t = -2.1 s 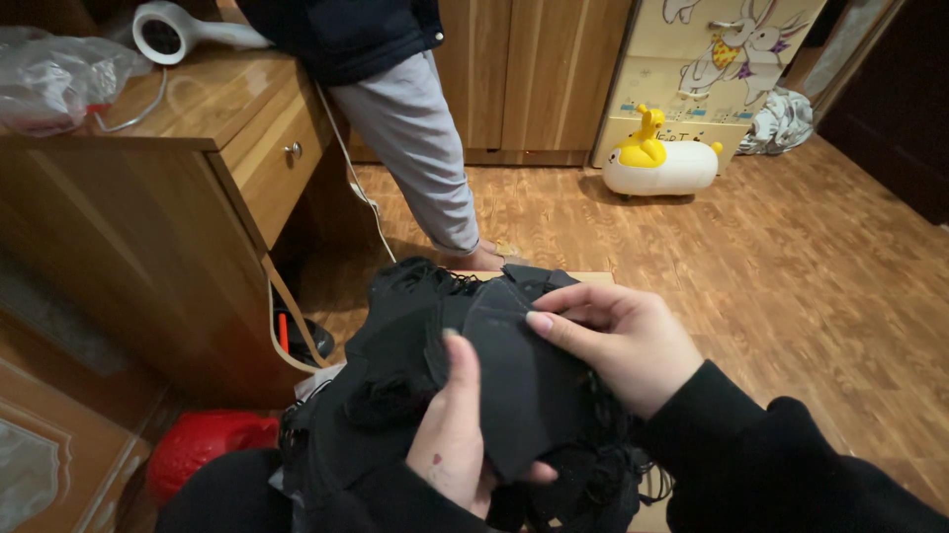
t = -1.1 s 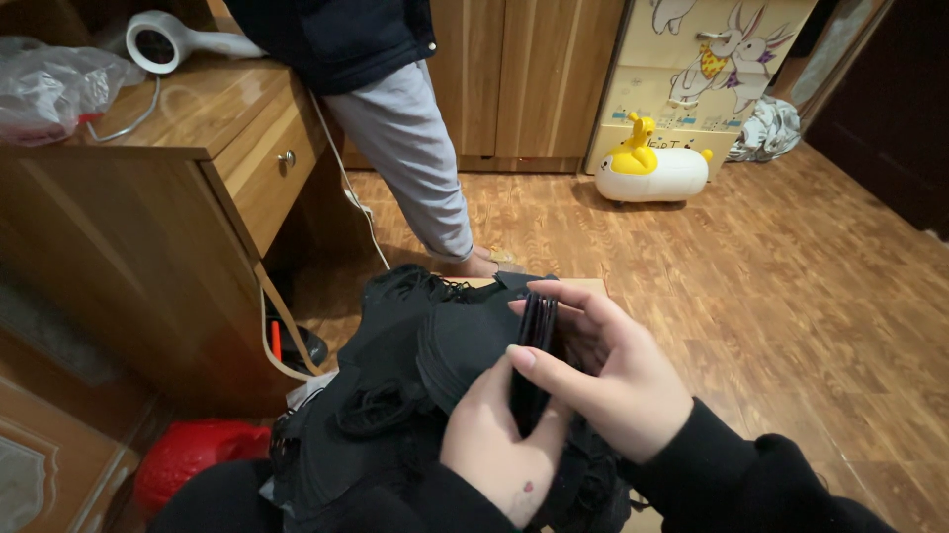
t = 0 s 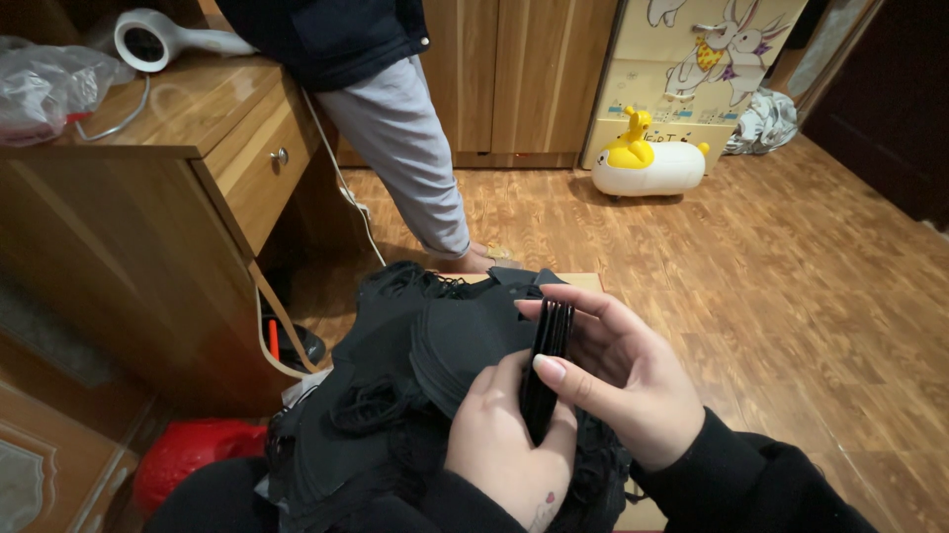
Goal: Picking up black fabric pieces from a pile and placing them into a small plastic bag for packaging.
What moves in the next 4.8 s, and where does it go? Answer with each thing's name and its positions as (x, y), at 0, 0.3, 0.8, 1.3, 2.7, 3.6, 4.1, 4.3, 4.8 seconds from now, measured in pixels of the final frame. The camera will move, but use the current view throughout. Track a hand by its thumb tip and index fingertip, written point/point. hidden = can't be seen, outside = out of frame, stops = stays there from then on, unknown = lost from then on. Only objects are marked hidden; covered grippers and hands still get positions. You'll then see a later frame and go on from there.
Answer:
stack of black fabric masks: (546, 363) (545, 364) (545, 364) (516, 351) (500, 388) (507, 396) (528, 396) (521, 414) (514, 403)
black fabric mask: hidden hidden hidden hidden (603, 290) (518, 377) hidden hidden hidden
left hand: (561, 399)/(549, 364) (559, 400)/(549, 366) (560, 400)/(547, 367) (527, 361)/(536, 369) (463, 344)/(526, 384) (481, 333)/(524, 348) (524, 368)/(539, 376) (523, 359)/(541, 363) (481, 349)/(514, 358)
right hand: (546, 367)/(542, 297) (546, 369)/(543, 298) (546, 369)/(544, 300) (541, 354)/(531, 284) (618, 264)/(630, 264) (519, 326)/(516, 314) (501, 303)/(474, 284) (484, 327)/(463, 320) (526, 376)/(512, 318)

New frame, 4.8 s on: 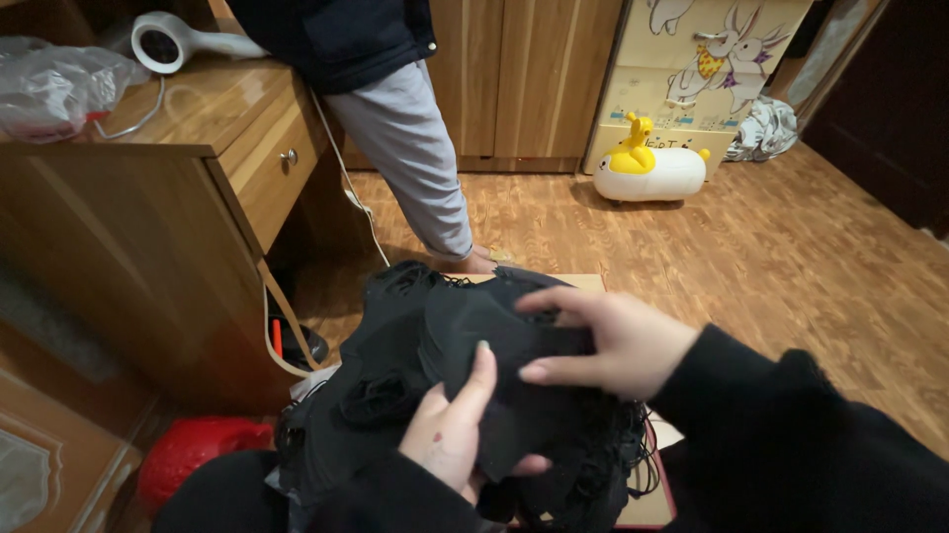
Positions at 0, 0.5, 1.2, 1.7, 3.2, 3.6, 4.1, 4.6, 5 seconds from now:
stack of black fabric masks: (519, 397) (504, 392) (506, 395) (511, 400) (494, 387) (522, 401) (503, 400) stops
black fabric mask: hidden (547, 288) (509, 292) (555, 259) hidden hidden hidden hidden hidden
black fabric mask: hidden hidden hidden hidden (550, 289) (550, 289) (550, 289) (556, 285) (571, 279)
left hand: (488, 343)/(519, 353) (481, 359)/(510, 374) (486, 362)/(514, 380) (476, 352)/(499, 388) (521, 375)/(546, 385) (490, 351)/(523, 370) (487, 355)/(512, 371) stops
right hand: (531, 371)/(517, 316) (579, 288)/(576, 292) (493, 298)/(496, 281) (585, 234)/(584, 233) (473, 384)/(457, 348) (560, 362)/(541, 328) (587, 295)/(617, 289) (587, 317)/(605, 309) (590, 301)/(596, 295)

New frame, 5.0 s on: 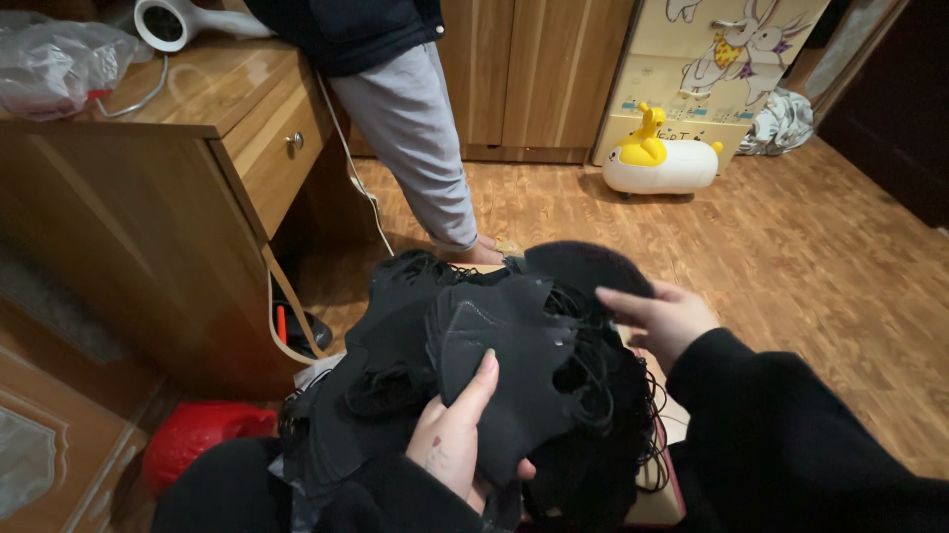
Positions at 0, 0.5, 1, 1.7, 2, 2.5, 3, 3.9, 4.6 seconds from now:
stack of black fabric masks: (509, 397) (511, 398) (516, 401) (528, 396) (531, 398) (513, 380) (543, 359) (560, 356) (551, 362)
black fabric mask: (589, 274) (609, 271) (517, 373) hidden hidden hidden hidden hidden hidden
left hand: (493, 350)/(523, 370) (496, 350)/(524, 376) (439, 338)/(542, 360) (530, 360)/(553, 367) (533, 369)/(550, 380) (502, 345)/(519, 372) (442, 330)/(473, 361) (274, 468)/(272, 467) (261, 454)/(247, 466)
right hand: (600, 296)/(606, 290) (638, 250)/(618, 234) (527, 334)/(518, 309) (536, 332)/(518, 329) (544, 365)/(525, 325) (602, 360)/(575, 322) (564, 306)/(533, 311) (592, 305)/(563, 316) (582, 315)/(552, 318)

